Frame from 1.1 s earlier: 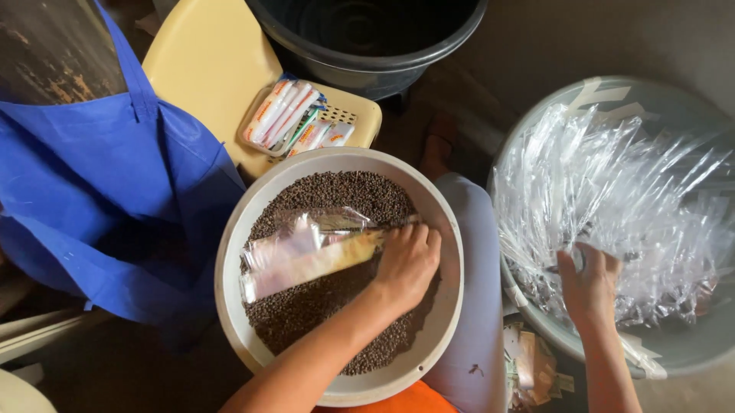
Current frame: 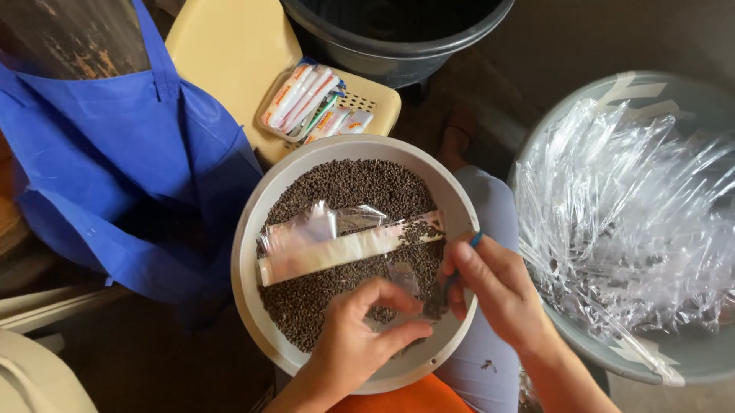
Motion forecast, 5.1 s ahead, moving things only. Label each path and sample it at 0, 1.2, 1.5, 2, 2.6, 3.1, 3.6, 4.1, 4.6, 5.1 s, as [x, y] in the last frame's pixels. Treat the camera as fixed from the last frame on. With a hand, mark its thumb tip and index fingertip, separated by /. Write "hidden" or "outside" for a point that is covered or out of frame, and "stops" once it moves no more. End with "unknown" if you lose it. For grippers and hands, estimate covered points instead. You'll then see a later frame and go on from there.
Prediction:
small metal spoon with blue handle: [451, 279] [451, 284] [451, 284] [528, 271] [605, 258] [531, 256] [442, 254] [446, 277] [451, 303] [457, 333]
narrow clear plastic bag: [404, 283] [449, 253] [424, 273] [444, 268] [606, 226] hidden hidden hidden hidden hidden
narrow clear plastic bag: hidden hidden hidden hidden hidden hidden [387, 304] [389, 265] [398, 275] [395, 260]
left hand: [427, 335]/[411, 314] [426, 296]/[443, 289] [422, 262]/[423, 255] [445, 281]/[440, 284] [393, 303]/[404, 297] [469, 301]/[458, 294] [421, 336]/[391, 324] [444, 271]/[406, 239] [444, 288]/[414, 268] [387, 237]/[392, 237]
right hand: [463, 251]/[448, 271] [446, 277]/[435, 251] [434, 288]/[423, 290] [446, 278]/[442, 260] [589, 255]/[601, 239] [418, 279]/[409, 256] [448, 239]/[434, 258] [389, 317]/[381, 313] [420, 305]/[409, 291] [431, 330]/[415, 315]

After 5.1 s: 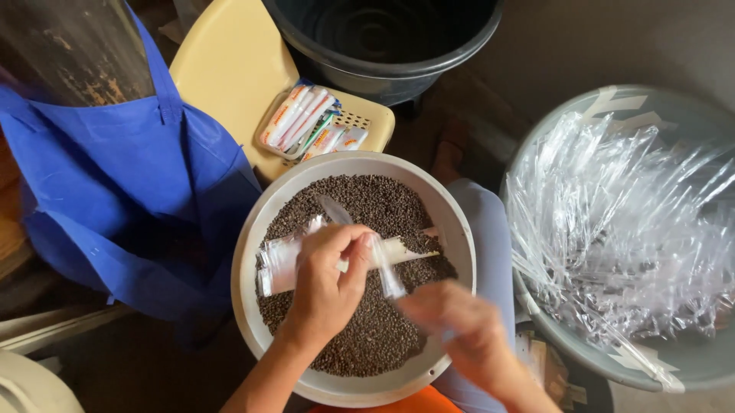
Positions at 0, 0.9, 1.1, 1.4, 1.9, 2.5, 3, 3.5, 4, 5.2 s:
small metal spoon with blue handle: [446, 334] [449, 273] [436, 296] [500, 287] [579, 276] hidden hidden [561, 260] hidden hidden
stack of flat plastic sleeves: [294, 262] [294, 262] [294, 262] [294, 262] [356, 275] [420, 230] [362, 225] [325, 228] stops
narrow clear plastic bag: [382, 264] [416, 286] [402, 291] [331, 275] [571, 239] hidden hidden hidden hidden hidden
narrow clear plastic bag: hidden hidden hidden hidden hidden hidden hidden [426, 238] [393, 269] [394, 275]
left hand: [373, 241]/[379, 241] [408, 315]/[405, 311] [393, 316]/[401, 290] [278, 237]/[289, 233] [352, 279]/[337, 270] [414, 243]/[424, 230] [380, 234]/[391, 186] [427, 243]/[429, 241] [425, 274]/[430, 264] [438, 281]/[427, 256]
right hand: [421, 332]/[404, 318] [428, 281]/[420, 273] [413, 297]/[403, 300] [381, 324]/[381, 326] [568, 267]/[573, 263] [509, 252]/[523, 247] [507, 253]/[528, 233] [576, 234]/[545, 233] [402, 281]/[394, 280] [407, 295]/[401, 255]

